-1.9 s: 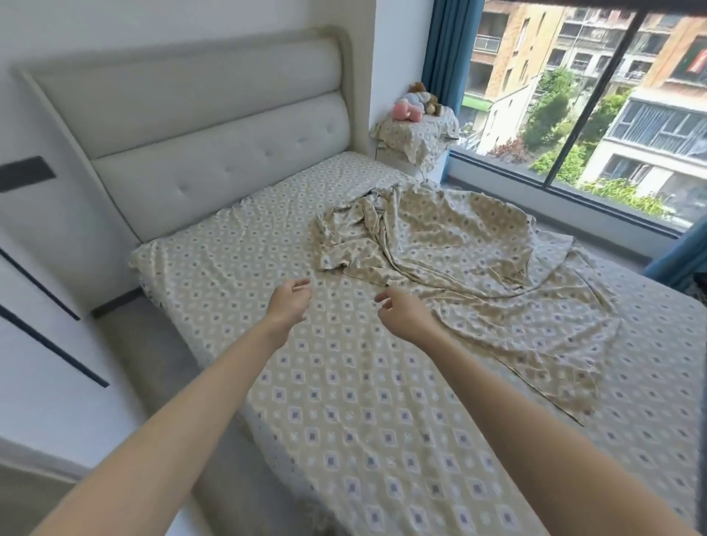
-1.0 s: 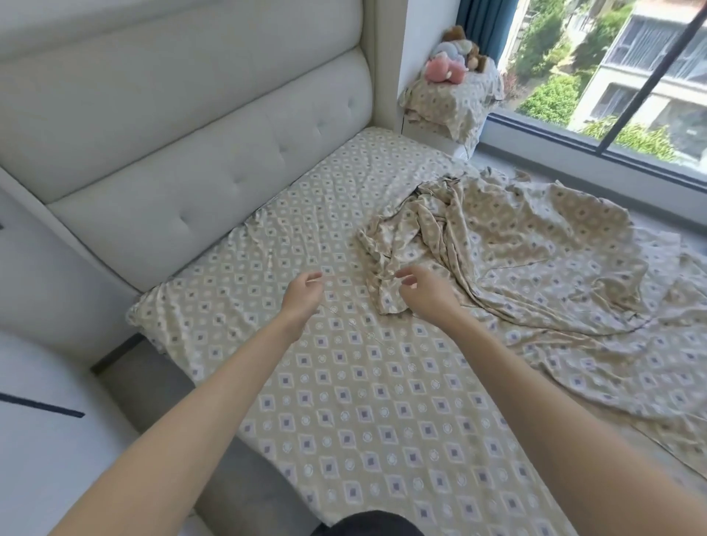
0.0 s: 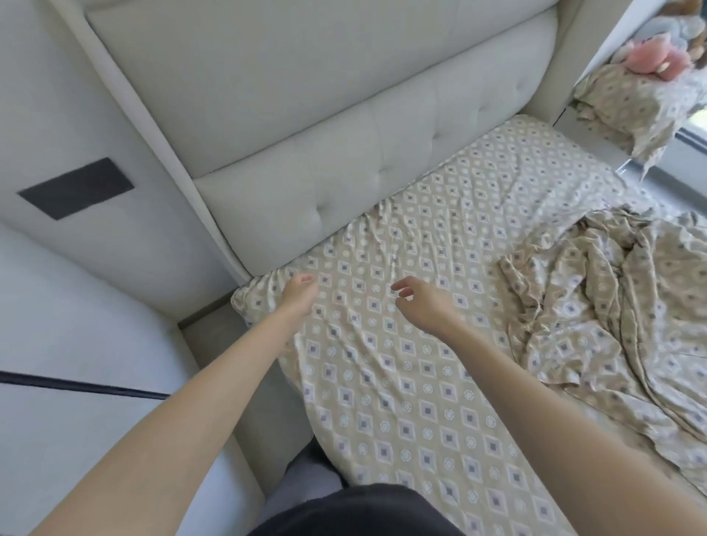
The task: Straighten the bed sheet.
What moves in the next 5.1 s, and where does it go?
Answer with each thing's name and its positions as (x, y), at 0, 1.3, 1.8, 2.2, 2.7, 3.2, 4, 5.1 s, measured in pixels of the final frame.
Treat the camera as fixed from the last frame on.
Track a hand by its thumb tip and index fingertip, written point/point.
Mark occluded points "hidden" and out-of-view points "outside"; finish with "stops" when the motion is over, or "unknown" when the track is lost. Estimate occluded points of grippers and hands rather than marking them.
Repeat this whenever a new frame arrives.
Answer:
beige patterned fitted sheet: (453, 309) (334, 288) (328, 287) (326, 291) (325, 293) (327, 292) (379, 310) (418, 342)
left hand: (312, 286)/(315, 275) (242, 289)/(231, 288) (232, 298)/(239, 292) (235, 299)/(243, 296) (241, 288)/(242, 295) (241, 291)/(245, 295) (304, 345)/(313, 325) (311, 384)/(325, 366)
right hand: (402, 296)/(394, 285) (268, 294)/(269, 286) (268, 287)/(268, 281) (273, 293)/(264, 277) (274, 297)/(262, 277) (273, 298)/(260, 276) (351, 340)/(345, 327) (361, 413)/(350, 401)

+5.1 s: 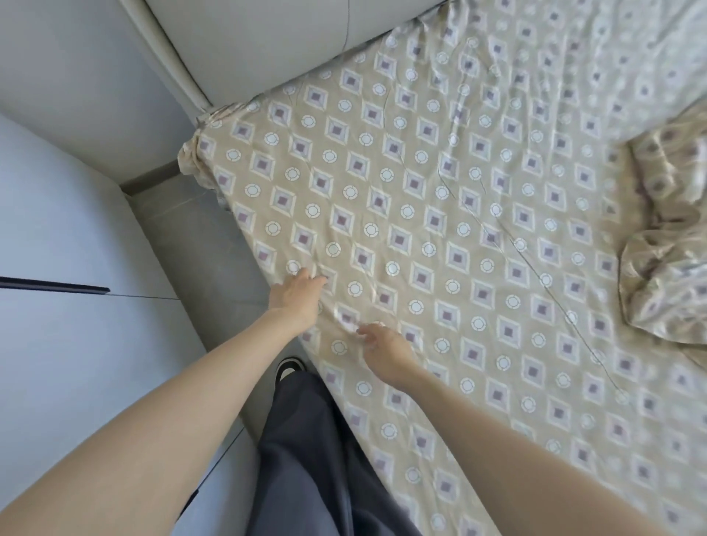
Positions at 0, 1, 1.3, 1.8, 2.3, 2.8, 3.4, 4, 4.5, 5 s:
loose beige patterned sheet: (668, 238) (668, 238) outside outside hidden hidden outside outside outside outside
beige patterned fitted sheet: (486, 254) outside stops
left hand: (301, 297)/(325, 272) (561, 297)/(563, 293) (564, 299)/(567, 290) outside outside outside outside outside outside unknown
right hand: (376, 350)/(359, 328) (651, 319)/(662, 314) (675, 331)/(681, 327) outside unknown

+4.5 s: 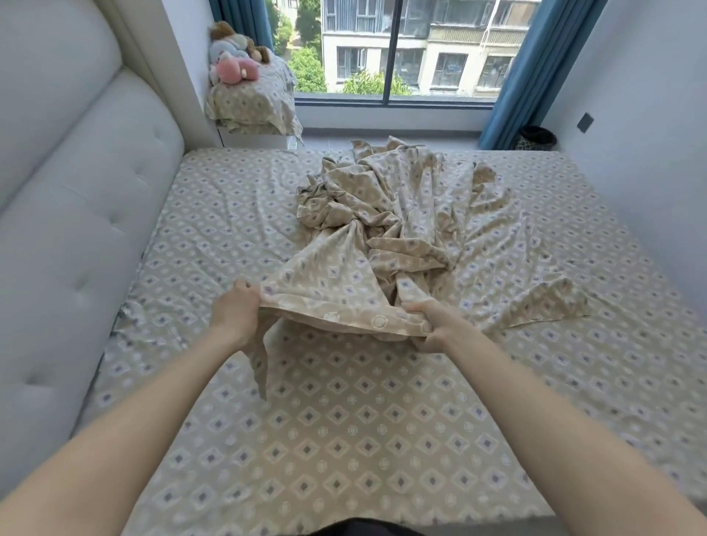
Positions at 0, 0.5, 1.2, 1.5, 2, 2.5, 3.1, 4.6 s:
loose beige patterned sheet: (398, 238) (396, 241) (384, 271) (376, 298) (379, 335) (387, 284) (387, 284) (416, 284)
left hand: (246, 305)/(256, 294) (270, 292)/(284, 285) (263, 443)/(266, 437) (272, 491)/(269, 489) (294, 534)/(303, 507) (348, 367)/(358, 364) (461, 317)/(466, 308) (490, 331)/(477, 321)
right hand: (402, 307)/(396, 308) (441, 343)/(423, 334) (410, 442)/(409, 443) (422, 479)/(431, 457) (425, 511)/(460, 482) (434, 425)/(438, 415) (545, 364)/(538, 356) (531, 317)/(517, 297)

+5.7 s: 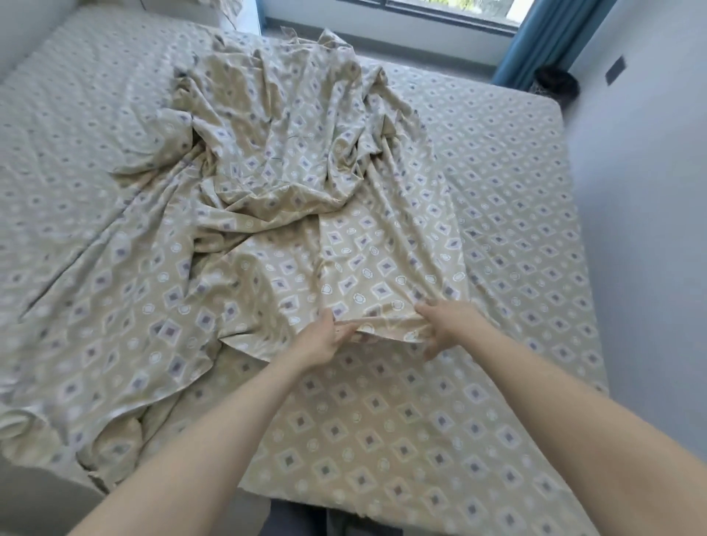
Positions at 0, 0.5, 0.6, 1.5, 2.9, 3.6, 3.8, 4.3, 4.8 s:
loose beige patterned sheet: (271, 216) (315, 264) (334, 277) (430, 415) (519, 457) (319, 281) stops
left hand: (355, 324)/(335, 329) (448, 439)/(450, 399) (492, 470)/(484, 418) outside outside outside outside outside outside
right hand: (426, 350)/(424, 311) (593, 408)/(555, 349) (647, 426)/(605, 368) outside outside outside outside outside/(374, 502) (191, 359)/(165, 338)

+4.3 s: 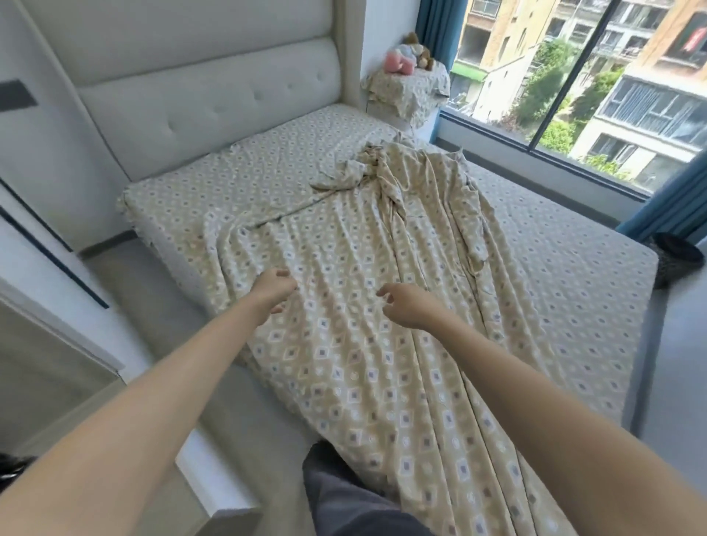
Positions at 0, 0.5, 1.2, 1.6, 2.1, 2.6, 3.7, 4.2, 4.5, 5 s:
loose beige patterned sheet: (381, 304) (381, 304) (381, 304) (381, 304) (381, 304) (381, 304) (271, 222) (254, 190) (243, 185) (230, 170)
left hand: (296, 282)/(288, 272) (264, 203)/(261, 200) (263, 129)/(268, 130) (244, 128)/(250, 130) (234, 151)/(246, 155) (219, 168)/(236, 182) (225, 208)/(227, 215) (177, 198)/(196, 201) (189, 184)/(192, 190) (177, 178)/(179, 187)
right hand: (387, 304)/(377, 290) (334, 215)/(326, 209) (304, 154)/(304, 151) (275, 152)/(273, 150) (247, 173)/(250, 176) (210, 206)/(219, 209) (191, 237)/(205, 238) (164, 205)/(185, 225) (144, 221)/(148, 233) (121, 220)/(130, 224)

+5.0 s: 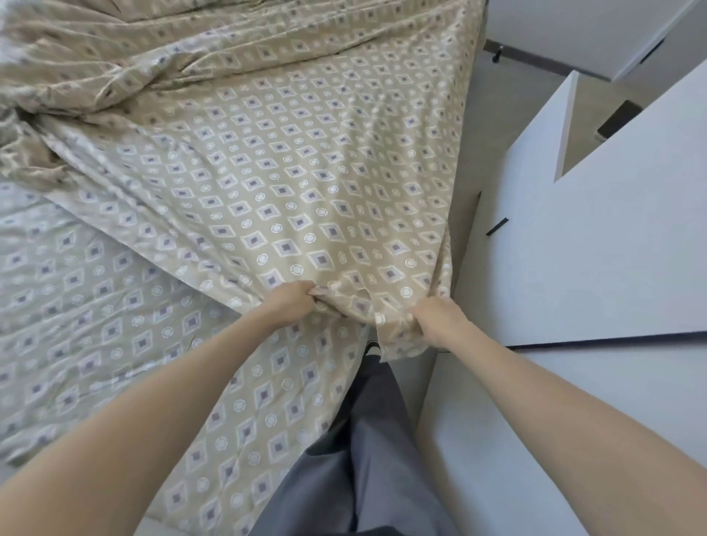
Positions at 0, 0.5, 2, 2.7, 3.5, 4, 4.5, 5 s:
loose beige patterned sheet: (287, 155) (271, 160) (301, 212) (294, 240) (291, 218) (315, 184) (319, 174) (312, 178)
left hand: (305, 297)/(315, 297) (315, 306)/(313, 310) (296, 337)/(305, 338) (306, 364)/(324, 336) (292, 300)/(296, 297) (350, 245)/(330, 236) (350, 207)/(349, 206) (283, 246)/(269, 254)
right hand: (430, 323)/(421, 320) (404, 339)/(399, 332) (410, 365)/(402, 363) (410, 388)/(407, 381) (432, 344)/(421, 341) (444, 295)/(441, 298) (424, 257)/(424, 252) (357, 224)/(351, 220)

